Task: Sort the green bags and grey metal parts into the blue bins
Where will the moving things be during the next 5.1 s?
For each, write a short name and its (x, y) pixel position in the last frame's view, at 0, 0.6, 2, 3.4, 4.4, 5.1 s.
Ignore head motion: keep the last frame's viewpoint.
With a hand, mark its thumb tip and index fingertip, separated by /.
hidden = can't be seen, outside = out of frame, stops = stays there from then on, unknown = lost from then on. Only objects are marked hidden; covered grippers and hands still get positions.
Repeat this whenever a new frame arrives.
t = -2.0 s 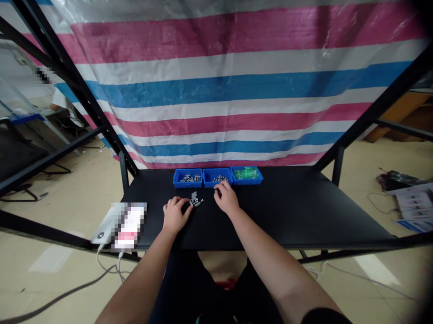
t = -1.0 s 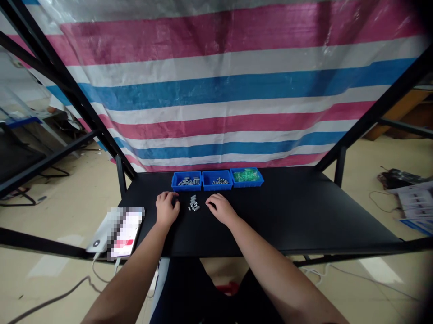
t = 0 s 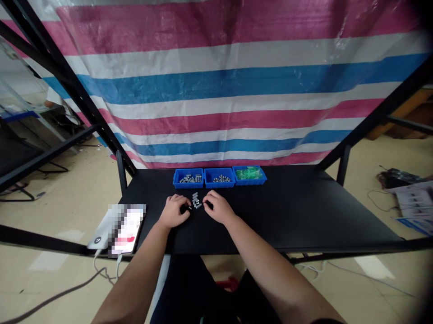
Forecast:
left hand: (187, 211)/(190, 207) (200, 184)/(201, 182) (199, 202)/(199, 201) (182, 190)/(185, 189) (196, 198)/(199, 194) (198, 197)/(200, 196)
right hand: (207, 203)/(204, 202) (202, 210)/(201, 206) (205, 201)/(202, 200) (218, 180)/(217, 178) (214, 194)/(211, 193) (201, 197)/(199, 197)

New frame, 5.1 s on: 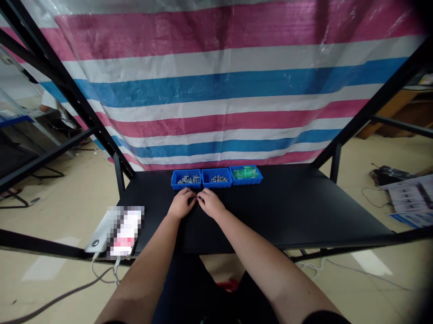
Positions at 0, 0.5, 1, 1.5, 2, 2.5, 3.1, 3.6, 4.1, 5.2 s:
left hand: (196, 198)/(198, 197) (199, 199)/(202, 198) (196, 199)/(199, 197) (188, 187)/(190, 184) (187, 190)/(188, 185) (191, 205)/(190, 201) (191, 203)/(193, 201) (192, 186)/(193, 186) (191, 191)/(193, 183) (193, 186)/(191, 177)
right hand: (199, 198)/(197, 198) (214, 193)/(213, 194) (221, 188)/(221, 178) (215, 195)/(215, 192) (215, 190)/(212, 189) (222, 185)/(218, 182) (218, 192)/(214, 191) (213, 194)/(210, 193) (219, 186)/(215, 183) (217, 190)/(214, 181)

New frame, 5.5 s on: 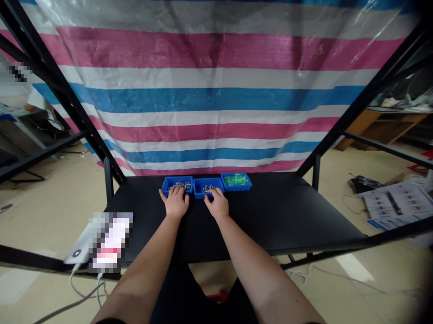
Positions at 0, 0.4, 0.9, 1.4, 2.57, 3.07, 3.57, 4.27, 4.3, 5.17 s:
blue plastic bin: (208, 186) (211, 196) (210, 210) (209, 203) (212, 199) (222, 200) (222, 200) (209, 197) stops
pile of small grey metal nuts: (210, 188) (212, 197) (212, 213) (211, 204) hidden hidden hidden hidden hidden hidden
left hand: (187, 194)/(188, 188) (192, 209)/(190, 194) (204, 219)/(193, 208) (205, 217)/(194, 204) (211, 221)/(209, 208) (217, 222)/(224, 212) (216, 221)/(221, 212) (207, 218)/(203, 208) stops
right hand: (208, 195)/(207, 192) (211, 212)/(209, 201) (222, 214)/(227, 208) (215, 197)/(227, 193) (225, 200)/(225, 195) (228, 199)/(219, 196) unknown

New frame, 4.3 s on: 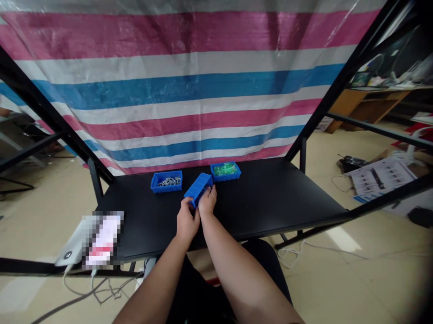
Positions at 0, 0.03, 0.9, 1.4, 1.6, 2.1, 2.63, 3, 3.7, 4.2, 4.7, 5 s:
left hand: (197, 208)/(192, 200) (196, 208)/(191, 200) (195, 210)/(192, 200) (194, 210)/(192, 198) (194, 210)/(191, 199) (194, 206)/(178, 196) (191, 202)/(183, 191) stops
right hand: (210, 188)/(212, 184) (209, 187)/(212, 184) (205, 187)/(209, 182) (200, 190)/(209, 182) (198, 192)/(209, 182) (198, 203)/(202, 188) (192, 203)/(193, 190) (192, 203)/(192, 192) (193, 202)/(195, 189) stops

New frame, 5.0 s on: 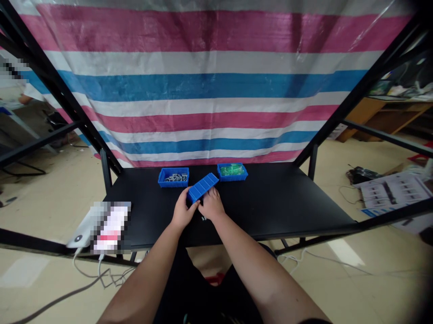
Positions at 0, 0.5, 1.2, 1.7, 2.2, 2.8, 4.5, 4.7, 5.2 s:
blue plastic bin: (203, 186) (204, 186) (202, 187) (199, 185) (195, 184) (190, 182) hidden (198, 183) (187, 182)
right hand: (198, 201)/(202, 188) (198, 201)/(201, 189) (198, 200)/(201, 189) (197, 200)/(201, 189) (203, 192)/(206, 184) (196, 208)/(206, 186) (193, 210)/(195, 191) (193, 209)/(194, 192) (192, 208)/(200, 185)

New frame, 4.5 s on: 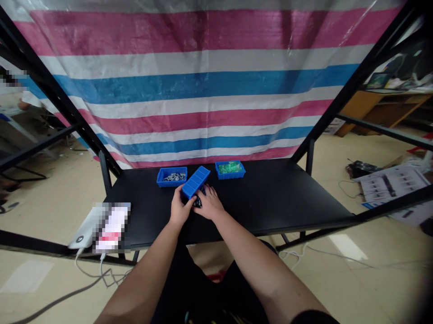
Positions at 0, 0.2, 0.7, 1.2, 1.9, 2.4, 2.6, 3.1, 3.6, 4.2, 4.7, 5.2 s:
blue plastic bin: hidden (196, 181) (185, 180) (181, 182) (183, 182) (184, 182) (184, 182) (184, 182) (182, 183) (183, 183) (200, 178) (204, 179)
right hand: (192, 209)/(194, 189) (192, 208)/(193, 191) (191, 206)/(198, 183) (189, 205)/(192, 190) (190, 204)/(189, 196) (191, 202)/(190, 198) (191, 202)/(190, 198) (192, 203)/(189, 199) (191, 205)/(188, 198) (198, 197)/(197, 186) (207, 188)/(206, 184) (209, 183)/(209, 180)

